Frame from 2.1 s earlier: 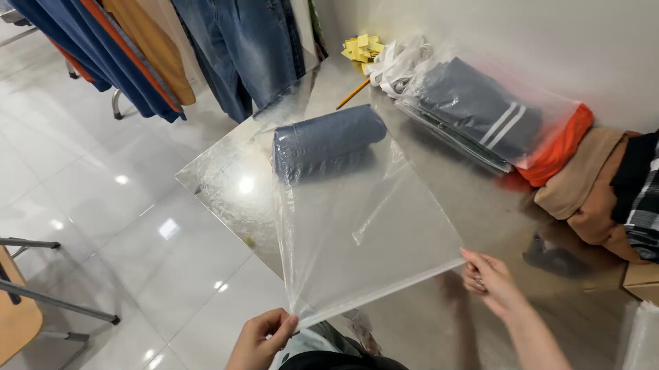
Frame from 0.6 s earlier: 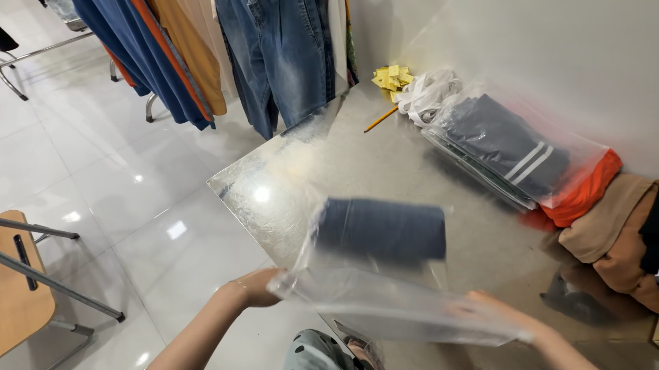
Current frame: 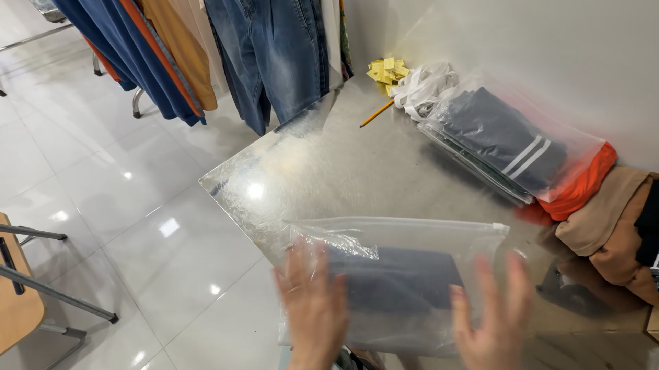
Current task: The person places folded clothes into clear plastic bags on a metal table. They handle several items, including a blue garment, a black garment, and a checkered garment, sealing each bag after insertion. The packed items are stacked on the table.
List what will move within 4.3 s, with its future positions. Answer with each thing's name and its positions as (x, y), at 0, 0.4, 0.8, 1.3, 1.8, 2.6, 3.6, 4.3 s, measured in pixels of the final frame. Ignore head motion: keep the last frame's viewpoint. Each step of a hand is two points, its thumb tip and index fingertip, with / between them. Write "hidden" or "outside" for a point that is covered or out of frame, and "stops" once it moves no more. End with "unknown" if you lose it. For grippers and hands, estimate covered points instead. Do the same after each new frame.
clear plastic zip bag with blue garment: (391, 283) (384, 280) (385, 275) (385, 278) (392, 256) (381, 292) (387, 281) (385, 273)
left hand: (339, 276)/(323, 243) (386, 250)/(364, 218) (386, 246)/(365, 216) (333, 232)/(288, 215) (343, 240)/(319, 228) (313, 275)/(308, 258) (398, 287)/(389, 252) (398, 283)/(390, 253)
right hand: (457, 289)/(477, 261) (399, 259)/(403, 227) (399, 253)/(402, 224) (447, 245)/(485, 226) (461, 245)/(456, 219) (465, 321)/(463, 331) (398, 289)/(396, 257) (397, 278)/(396, 254)

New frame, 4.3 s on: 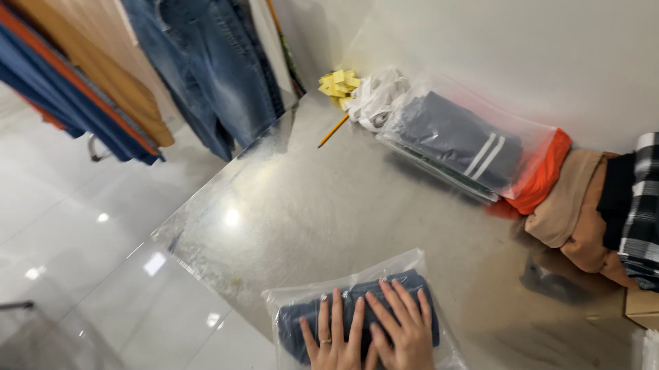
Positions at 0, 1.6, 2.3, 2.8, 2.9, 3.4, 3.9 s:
clear plastic zip bag with blue garment: (358, 321) hidden (482, 109) (471, 113) stops

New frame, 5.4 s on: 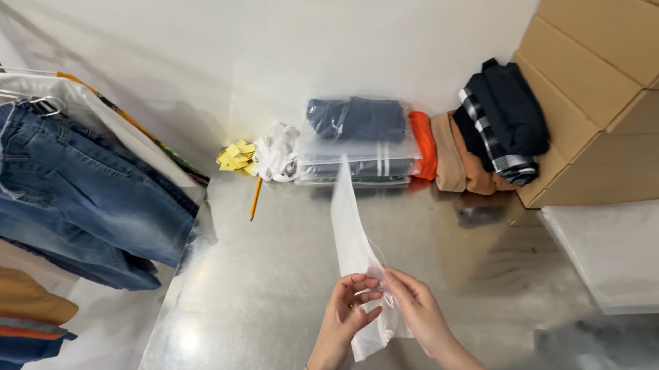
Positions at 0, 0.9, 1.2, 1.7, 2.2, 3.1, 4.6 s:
clear plastic zip bag: (360, 262) (359, 274) (363, 294) (360, 291) (368, 278) (404, 293) (371, 255)
left hand: (367, 306)/(365, 281) (309, 298)/(306, 299) (265, 306)/(263, 304) (459, 342)/(471, 329) (515, 338)/(513, 335) (406, 211)/(403, 204) (443, 283)/(448, 281)
right hand: (387, 274)/(369, 274) (444, 292)/(438, 293) (481, 316)/(475, 319) (494, 364)/(494, 358) (515, 342)/(528, 334) (550, 358)/(563, 357) (450, 311)/(451, 313)

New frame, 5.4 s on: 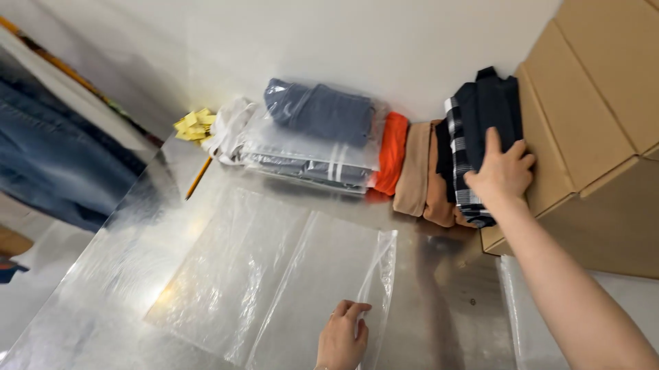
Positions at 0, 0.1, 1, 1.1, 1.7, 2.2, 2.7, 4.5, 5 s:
clear plastic zip bag: (283, 283) (281, 289) (282, 300) (282, 300) (277, 295) (281, 303) (251, 318) (216, 312) (231, 322)
folded black garment: (492, 123) (494, 124) (431, 330) (462, 332) (459, 349) (399, 346) (383, 364) (215, 223) (176, 245)
left hand: (358, 324)/(366, 308) (362, 326)/(370, 313) (451, 363)/(437, 341) (473, 362)/(425, 332) (365, 334)/(367, 333) (362, 319)/(365, 320) (354, 339)/(358, 336) outside outside
right hand: (467, 173)/(494, 131) (478, 166)/(510, 127) (467, 343)/(442, 325) (487, 331)/(443, 325) (497, 335)/(469, 328) (413, 318)/(389, 328) (372, 336)/(367, 347) (209, 219)/(236, 216) (342, 366)/(340, 353)

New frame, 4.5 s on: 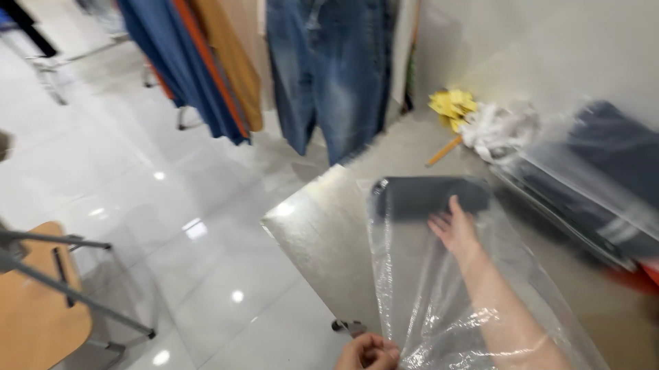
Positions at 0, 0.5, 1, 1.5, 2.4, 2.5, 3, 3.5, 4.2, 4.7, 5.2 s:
clear plastic zip bag: (458, 288) (454, 303) (452, 295) (448, 297) (458, 296) (460, 297) (461, 289) (449, 301) (445, 284) (463, 320) (441, 339)
folded black garment: (430, 198) (436, 206) (438, 210) (438, 210) (438, 210) (438, 210) (438, 210) (438, 210) (438, 210) (456, 313) (444, 323)
left hand: (401, 354)/(395, 351) outside outside/(396, 344) outside outside outside outside (356, 315)/(357, 289) (391, 306)/(406, 287) (384, 316)/(378, 352) (358, 342)/(337, 338)
right hand: (453, 197)/(463, 206) outside outside outside outside outside outside (558, 337)/(561, 305) (528, 321)/(507, 301) (544, 368)/outside outside

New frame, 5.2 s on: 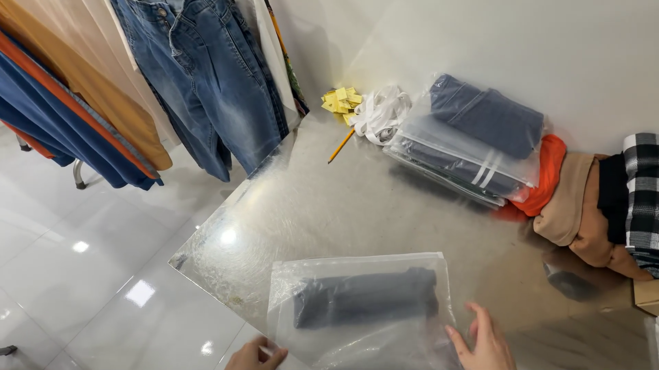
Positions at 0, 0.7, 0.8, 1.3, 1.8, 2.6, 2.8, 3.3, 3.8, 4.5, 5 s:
clear plastic zip bag: (362, 313) (364, 309) (364, 309) (364, 310) (366, 310) (364, 271) (367, 302) (363, 296) (364, 287) (368, 292) (388, 213)
folded black garment: (366, 298) (363, 289) (364, 289) (363, 284) (365, 285) (366, 248) (370, 277) (368, 272) (367, 269) (369, 270) (384, 219)
left hand: (289, 346)/(270, 350) (362, 308)/(351, 273) (362, 309)/(351, 273) (343, 299)/(333, 269) (285, 261)/(287, 268) (275, 308)/(284, 307) (277, 355)/(286, 343) (370, 291)/(355, 255) (370, 299)/(358, 263) (296, 240)/(286, 255) (296, 191)/(300, 194)
right hand: (447, 327)/(464, 310) (363, 301)/(368, 271) (362, 301)/(368, 272) (374, 291)/(380, 263) (424, 254)/(423, 258) (451, 299)/(448, 292) (450, 346)/(454, 345) (369, 283)/(378, 253) (368, 291)/(380, 260) (424, 239)/(425, 248) (489, 194)/(488, 192)

